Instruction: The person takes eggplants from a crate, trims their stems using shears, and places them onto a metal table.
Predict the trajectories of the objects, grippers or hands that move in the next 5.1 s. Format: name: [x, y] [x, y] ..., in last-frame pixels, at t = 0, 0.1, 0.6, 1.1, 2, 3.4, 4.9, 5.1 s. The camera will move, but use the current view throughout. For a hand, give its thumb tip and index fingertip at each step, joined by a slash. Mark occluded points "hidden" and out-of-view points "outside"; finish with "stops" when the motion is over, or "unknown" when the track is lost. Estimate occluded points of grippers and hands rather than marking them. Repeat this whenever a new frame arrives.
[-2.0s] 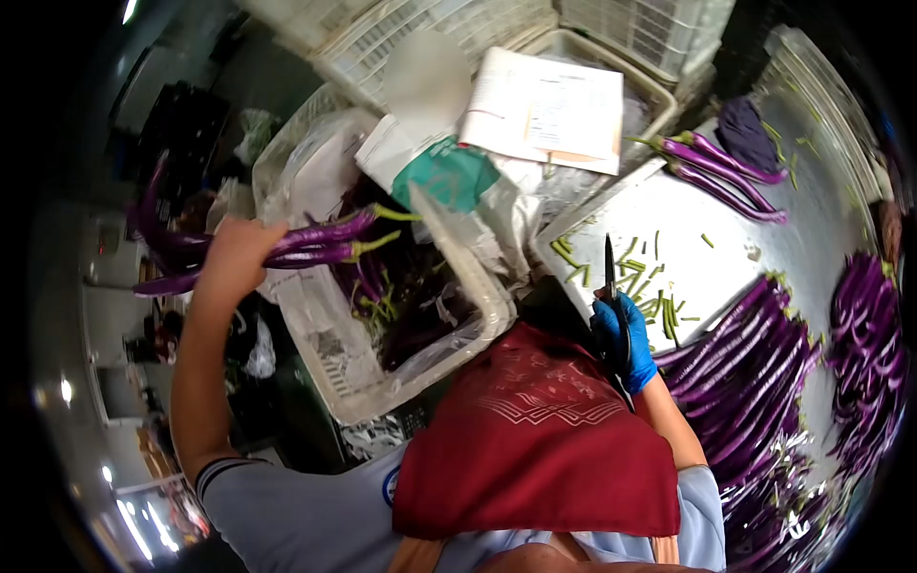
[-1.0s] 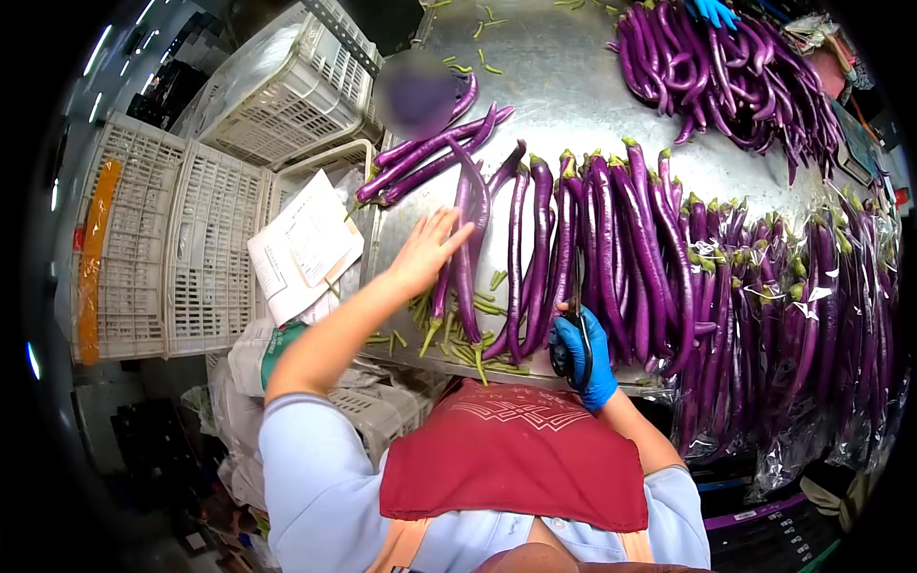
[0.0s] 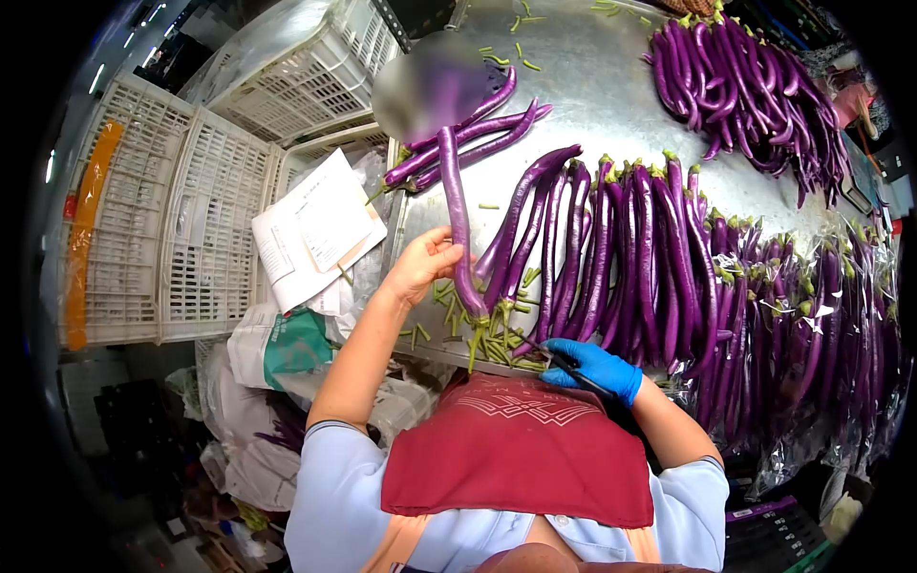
black shears: [556, 361] [552, 368] [535, 365] [534, 373] [557, 338] [530, 358] [531, 319] [530, 340]
bunch of purple eggplants: [473, 236] [476, 232] [499, 228] [492, 225] [461, 220] [454, 207] [475, 197] [511, 186]
left hand: [464, 249]/[468, 235] [469, 254]/[471, 236] [495, 265]/[489, 240] [477, 261]/[469, 240] [454, 208]/[494, 209] [443, 193]/[481, 184] [492, 237]/[506, 209] [523, 250]/[523, 180]
right hand: [542, 379]/[540, 351] [534, 384]/[533, 354] [517, 378]/[523, 354] [521, 384]/[529, 370] [555, 357]/[541, 348] [525, 379]/[520, 360] [532, 331]/[540, 324] [526, 349]/[530, 340]

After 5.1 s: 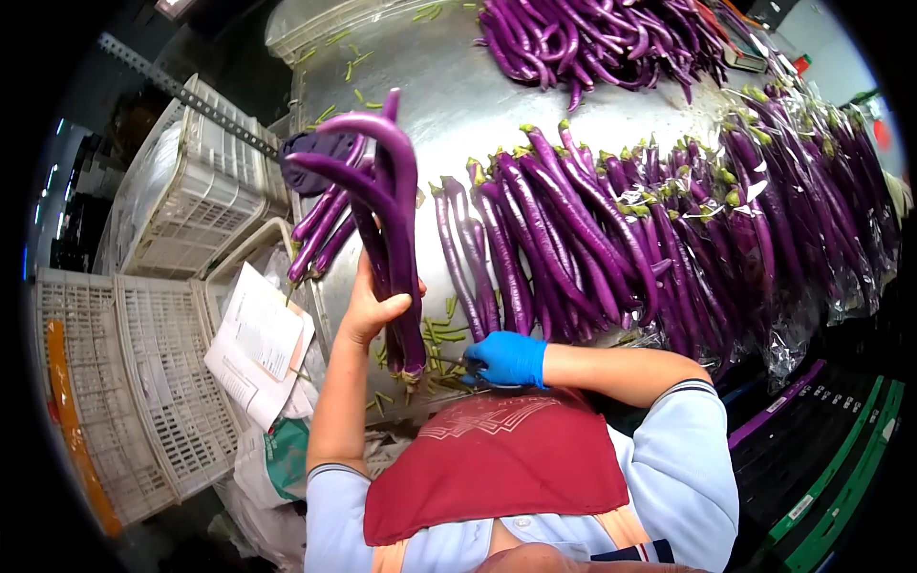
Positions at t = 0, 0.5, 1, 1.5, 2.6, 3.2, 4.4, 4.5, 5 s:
black shears: [470, 367] [464, 374] [458, 382] [436, 393] [352, 470] [360, 459] [372, 441] [370, 440] [371, 432]
bunch of purple eggplants: [390, 236] [541, 229] stops
bunch of purple eggplants: hidden hidden hidden hidden [422, 513] [422, 514] [386, 571] outside [302, 557]
left hand: [409, 300]/[388, 231] [544, 227]/[594, 222] [509, 227]/[561, 197] [262, 486]/[238, 475] [410, 514]/[411, 496] [423, 519]/[412, 496] [375, 571]/[391, 562] outside/[388, 571] outside/[306, 547]
right hand: [469, 377]/[472, 365] [460, 388]/[458, 368] [466, 397]/[459, 377] [438, 401]/[433, 404] [360, 479]/[360, 475] [368, 470]/[368, 465] [384, 456]/[378, 450] [382, 452]/[377, 448] [379, 447]/[376, 442]

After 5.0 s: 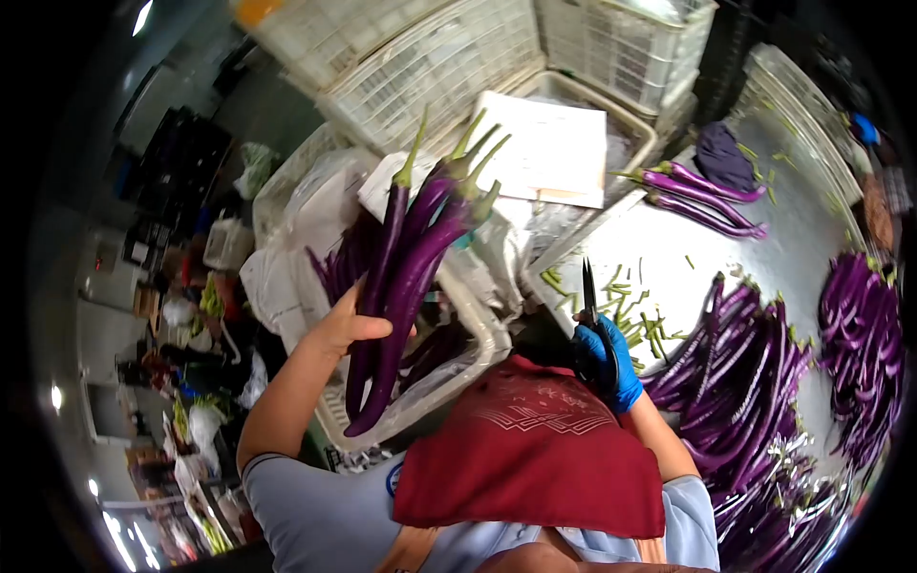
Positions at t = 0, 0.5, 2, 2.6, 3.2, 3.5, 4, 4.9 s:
black shears: [590, 315] [737, 389] [698, 334] [721, 264] [718, 285] [673, 298] [691, 309] [711, 321]
bunch of purple eggplants: [401, 279] [634, 275] [676, 280] [716, 211] [695, 225] [678, 254] [683, 265] [696, 214]
left hand: [389, 330]/[409, 278] [604, 266]/[673, 271] [668, 291]/[674, 295] [714, 222]/[722, 196] [685, 240]/[693, 243] [670, 281]/[674, 284] [676, 283]/[682, 285] [692, 243]/[693, 224]
right hand: [581, 330]/[574, 322] [730, 383]/[734, 369] [677, 326]/[692, 318] [703, 250]/[714, 246] [693, 288]/[710, 269] [660, 313]/[683, 286] [674, 302]/[699, 285] [695, 315]/[719, 305]

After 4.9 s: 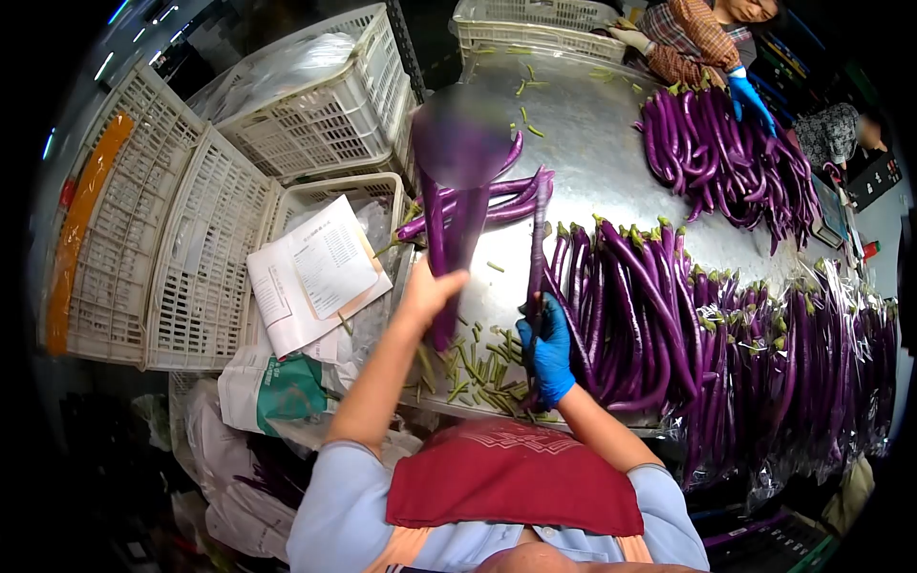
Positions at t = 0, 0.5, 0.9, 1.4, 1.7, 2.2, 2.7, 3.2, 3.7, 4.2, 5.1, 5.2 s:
black shears: [539, 315] [572, 326] [531, 295] [521, 334] [528, 335] [534, 376] [534, 389] [512, 388] [534, 410] [544, 403] [459, 415] [429, 421]
bunch of purple eggplants: [451, 244] [441, 175] [471, 241] [475, 287] [476, 291] [463, 272] [470, 268] [491, 253] [604, 322] [687, 336] hidden hidden
left hand: [466, 274]/[458, 252] [458, 192]/[453, 179] [485, 256]/[490, 247] [474, 290]/[499, 274] [473, 290]/[499, 279] [464, 273]/[487, 261] [483, 271]/[494, 259] [512, 281]/[505, 270] [605, 305]/[633, 306] [686, 307]/[705, 320] [295, 459]/[295, 454] [326, 482]/[327, 483]
right hand: [519, 326]/[536, 295] [548, 333]/[570, 301] [514, 312]/[526, 274] [507, 350]/[514, 321] [517, 354]/[518, 324] [535, 390]/[539, 371] [526, 405]/[528, 385] [515, 401]/[514, 384] [529, 423]/[530, 407] [540, 418]/[541, 399] [452, 436]/[449, 420] [425, 437]/[422, 421]

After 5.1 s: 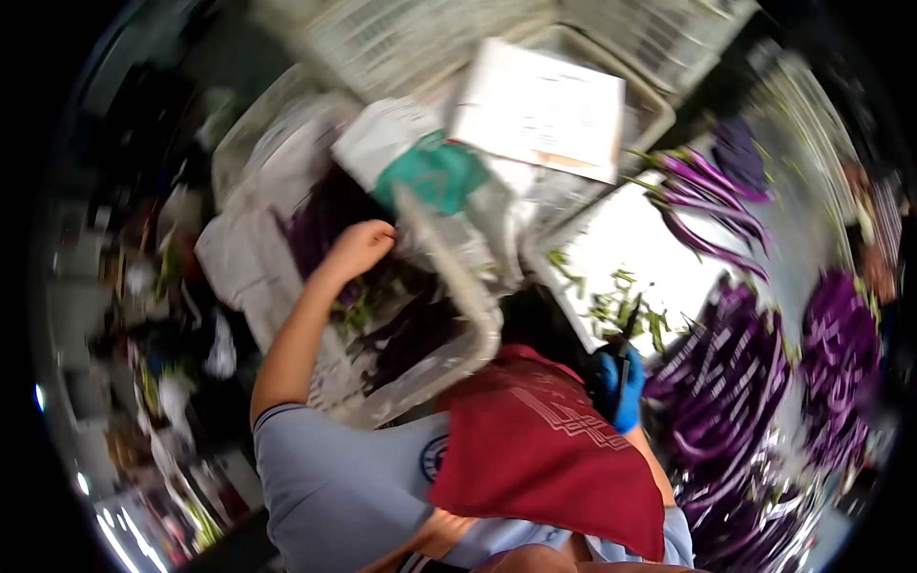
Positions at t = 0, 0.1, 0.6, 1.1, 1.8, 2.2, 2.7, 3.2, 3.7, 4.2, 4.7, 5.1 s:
black shears: [622, 344] [603, 328] [554, 296] [550, 292] [534, 292] [551, 298] [569, 319] [580, 319] [670, 302] [685, 356] [704, 374] [666, 338]
bunch of purple eggplants: hidden [401, 341] [401, 341] [400, 344] [395, 344] [366, 341] [315, 363] [269, 288] [722, 331] [707, 323] [735, 320] [702, 305]
left hand: [389, 241]/[391, 235] [386, 286]/[382, 286] [426, 332]/[414, 316] [418, 351]/[425, 318] [418, 360]/[434, 320] [385, 337]/[400, 325] [337, 338]/[345, 335] [277, 315]/[284, 221] [668, 296]/[696, 320] [658, 313]/[655, 308] [689, 334]/[700, 328] [650, 306]/[656, 313]
right hand: [600, 357]/[604, 340] [586, 338]/[590, 321] [534, 315]/[540, 296] [533, 312]/[534, 295] [518, 308]/[521, 295] [535, 319]/[535, 304] [557, 336]/[553, 321] [563, 341]/[560, 326] [655, 328]/[644, 301] [672, 353]/[669, 332] [685, 370]/[702, 347] [657, 349]/[684, 325]

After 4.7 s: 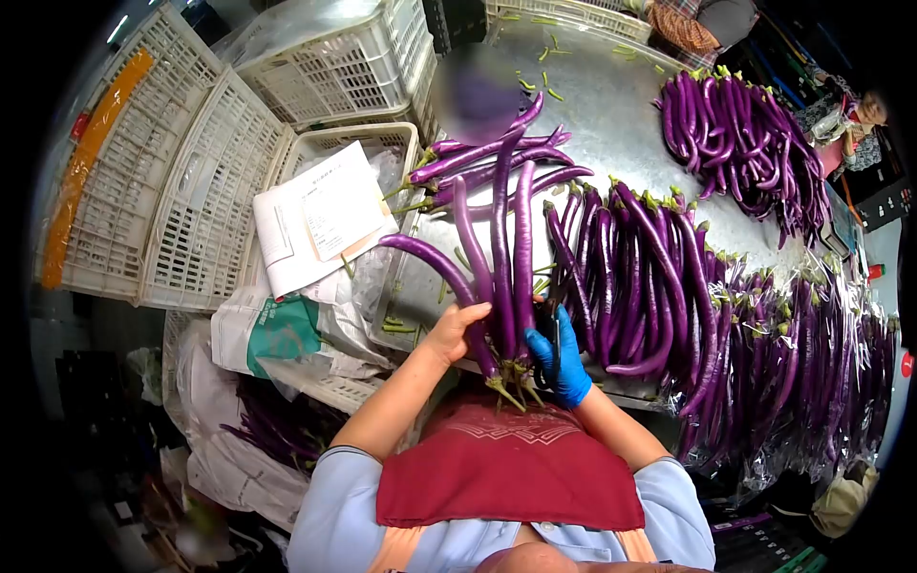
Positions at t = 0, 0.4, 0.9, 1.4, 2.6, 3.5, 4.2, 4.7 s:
black shears: [553, 318] [502, 317] [516, 319] [553, 314] [533, 318] [558, 324] [545, 316] [540, 324]
bunch of purple eggplants: [490, 272] [487, 272] [484, 273] [476, 248] [505, 211] [493, 206] [505, 198] [486, 191]
left hand: [492, 308]/[514, 287] [484, 298]/[498, 297] [484, 298]/[506, 286] [472, 254]/[492, 244] [525, 220]/[522, 216] [504, 213]/[507, 215] [518, 209]/[522, 204] [496, 198]/[505, 195]
right hand: [526, 333]/[533, 299] [504, 331]/[509, 293] [503, 332]/[512, 293] [547, 333]/[541, 307] [533, 334]/[525, 326] [548, 334]/[550, 320] [535, 328]/[537, 315] [547, 343]/[551, 322]

